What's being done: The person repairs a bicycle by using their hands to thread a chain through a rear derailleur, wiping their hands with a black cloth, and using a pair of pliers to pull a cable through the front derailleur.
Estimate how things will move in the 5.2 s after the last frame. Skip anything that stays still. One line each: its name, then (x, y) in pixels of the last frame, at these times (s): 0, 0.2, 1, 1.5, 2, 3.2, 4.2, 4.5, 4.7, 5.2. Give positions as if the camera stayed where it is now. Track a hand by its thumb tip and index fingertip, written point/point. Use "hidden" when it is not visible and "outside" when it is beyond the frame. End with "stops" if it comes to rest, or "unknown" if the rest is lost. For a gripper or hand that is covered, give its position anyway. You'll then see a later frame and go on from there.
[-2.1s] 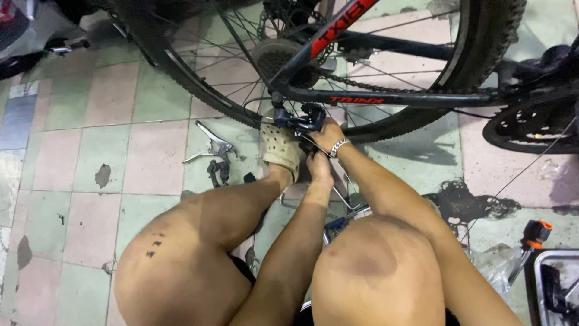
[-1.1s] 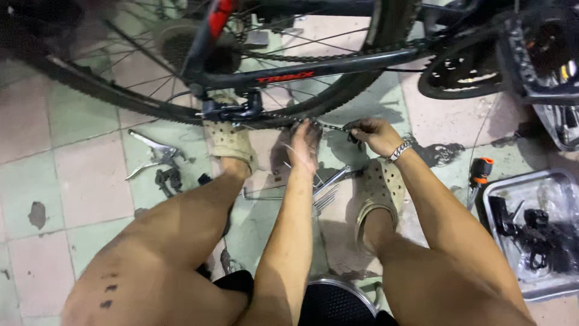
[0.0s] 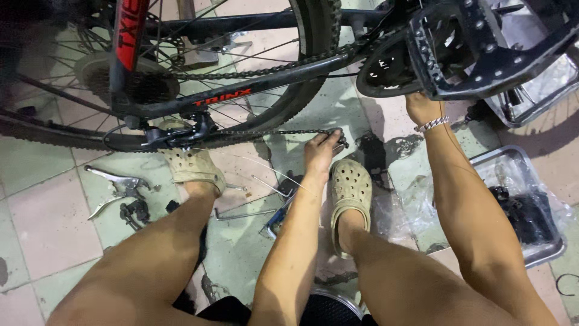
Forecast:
dark metal bicycle chain: (299, 132) (301, 136) (300, 121) (301, 127) (306, 130) (438, 34) (447, 35) (436, 45) (390, 57) (265, 56)
left hand: (336, 134)/(336, 135) (341, 137)/(339, 136) (346, 116)/(345, 117) (349, 125)/(349, 127) (339, 131)/(339, 134) (345, 53)/(354, 28) (351, 32)/(356, 19) (352, 45)/(355, 30) (363, 50)/(360, 18) (284, 152)/(286, 160)
right hand: (408, 88)/(404, 74) (403, 87)/(406, 80) (393, 100)/(393, 91) (448, 95)/(450, 87) (476, 74)/(481, 68) (532, 36)/(530, 29) (527, 44)/(522, 37) (499, 68)/(492, 52) (437, 101)/(435, 81) (387, 88)/(395, 75)

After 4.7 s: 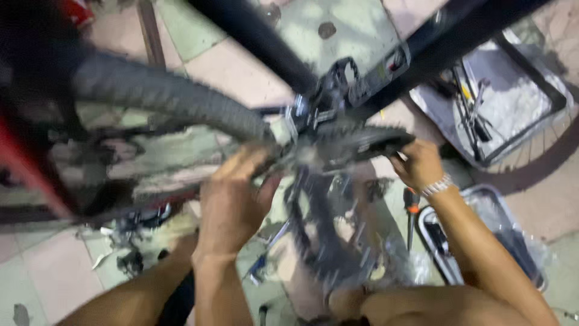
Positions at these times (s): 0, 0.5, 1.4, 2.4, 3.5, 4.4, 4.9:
dark metal bicycle chain: (335, 138) (230, 120) (252, 191) (213, 120) (219, 121) (221, 123) (233, 126)
left hand: (280, 174)/(273, 148) (263, 200)/(266, 205) (309, 185)/(302, 188) (242, 199)/(236, 203) (245, 212)/(237, 213) (237, 206)/(227, 208) (245, 199)/(243, 198)
right hand: (400, 155)/(396, 137) (350, 145)/(355, 133) (328, 155)/(332, 154) (391, 143)/(391, 141) (361, 149)/(361, 137) (369, 150)/(369, 144) (380, 149)/(388, 130)

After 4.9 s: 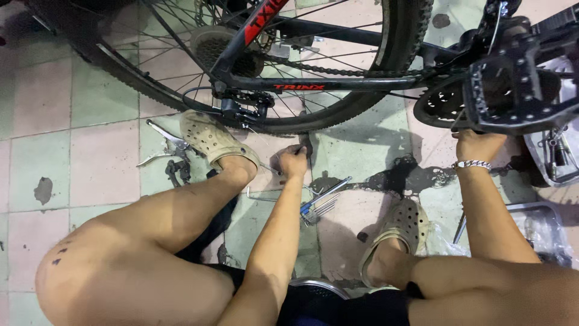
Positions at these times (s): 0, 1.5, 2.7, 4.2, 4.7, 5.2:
dark metal bicycle chain: (330, 71) (306, 109) (346, 117) (293, 68) (301, 65) (293, 64)
left hand: (305, 148)/(302, 147) (342, 113)/(341, 114) (409, 123)/(411, 121) (200, 147)/(193, 146) (211, 87)/(210, 86) (195, 83)/(203, 74)
right hand: (466, 131)/(482, 114) (426, 119)/(432, 117) (434, 122)/(440, 114) (501, 122)/(522, 107) (272, 122)/(280, 110) (240, 89)/(244, 82)

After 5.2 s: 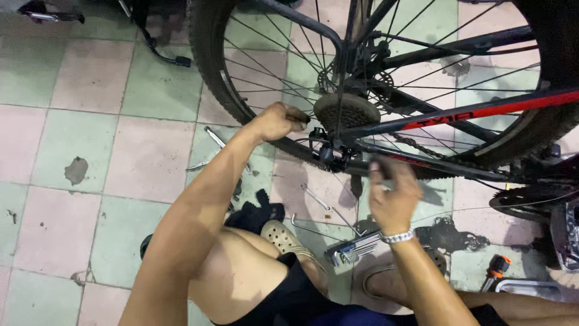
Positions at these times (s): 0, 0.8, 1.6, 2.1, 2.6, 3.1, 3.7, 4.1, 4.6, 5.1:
dark metal bicycle chain: (403, 139) (371, 107) (376, 107) (372, 108) (360, 104) (349, 102) (348, 105) (356, 104) (349, 107) (353, 103)
left hand: (302, 129)/(305, 120) (316, 110)/(313, 102) (345, 110)/(356, 88) (325, 111)/(343, 99) (316, 102)/(338, 94) (310, 117)/(314, 95) (301, 116)/(300, 106) (311, 110)/(307, 96) (292, 122)/(300, 105) (302, 95)/(304, 88)
right hand: (375, 164)/(375, 156) (393, 118)/(400, 112) (376, 113)/(384, 109) (371, 117)/(380, 114) (366, 116)/(373, 114) (363, 117)/(371, 114) (365, 119)/(373, 115) (375, 115)/(382, 110) (366, 118)/(376, 114) (383, 118)/(390, 112)

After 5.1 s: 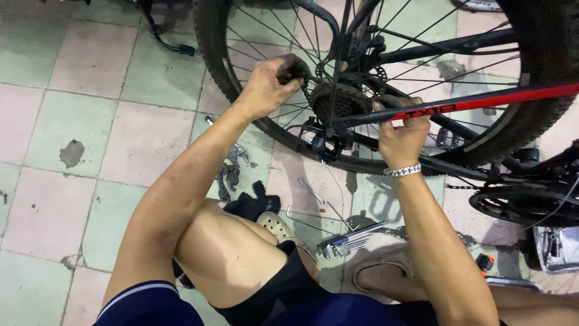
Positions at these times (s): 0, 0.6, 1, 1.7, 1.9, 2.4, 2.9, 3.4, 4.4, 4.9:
dark metal bicycle chain: (348, 91) (352, 93) (350, 94) (351, 94) (351, 93) (359, 94) (363, 98) (349, 95) (362, 95) (379, 115)
left hand: (300, 82)/(302, 75) (304, 87)/(313, 72) (299, 88)/(312, 72) (296, 89)/(305, 72) (297, 86)/(303, 74) (321, 91)/(320, 77) (326, 98)/(325, 84) (300, 107)/(293, 92) (323, 98)/(322, 83) (311, 114)/(299, 96)
right hand: (376, 107)/(383, 102) (392, 113)/(402, 113) (389, 114)/(398, 110) (389, 115)/(394, 106) (379, 111)/(388, 110) (413, 108)/(421, 108) (420, 115)/(425, 116) (375, 106)/(381, 102) (425, 107)/(431, 106) (399, 131)/(405, 127)

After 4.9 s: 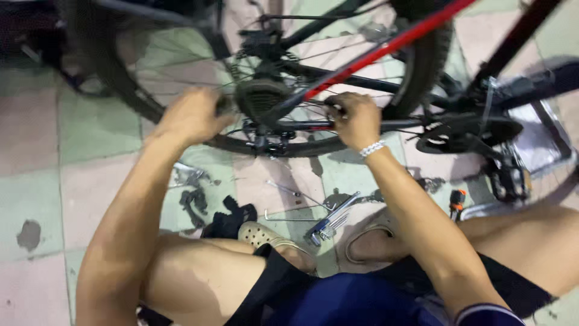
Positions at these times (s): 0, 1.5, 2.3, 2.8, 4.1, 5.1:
dark metal bicycle chain: (303, 100) (360, 112) (368, 120) (364, 123) (372, 113) (454, 108)
left hand: (235, 120)/(219, 107) (455, 114)/(448, 96) (457, 113)/(451, 107) (412, 151)/(408, 149) (423, 160)/(421, 157) (436, 120)/(443, 104)
right hand: (326, 108)/(330, 103) (515, 82)/(480, 95) (499, 121)/(484, 97) (501, 114)/(493, 90) (508, 115)/(511, 90) (578, 114)/outside

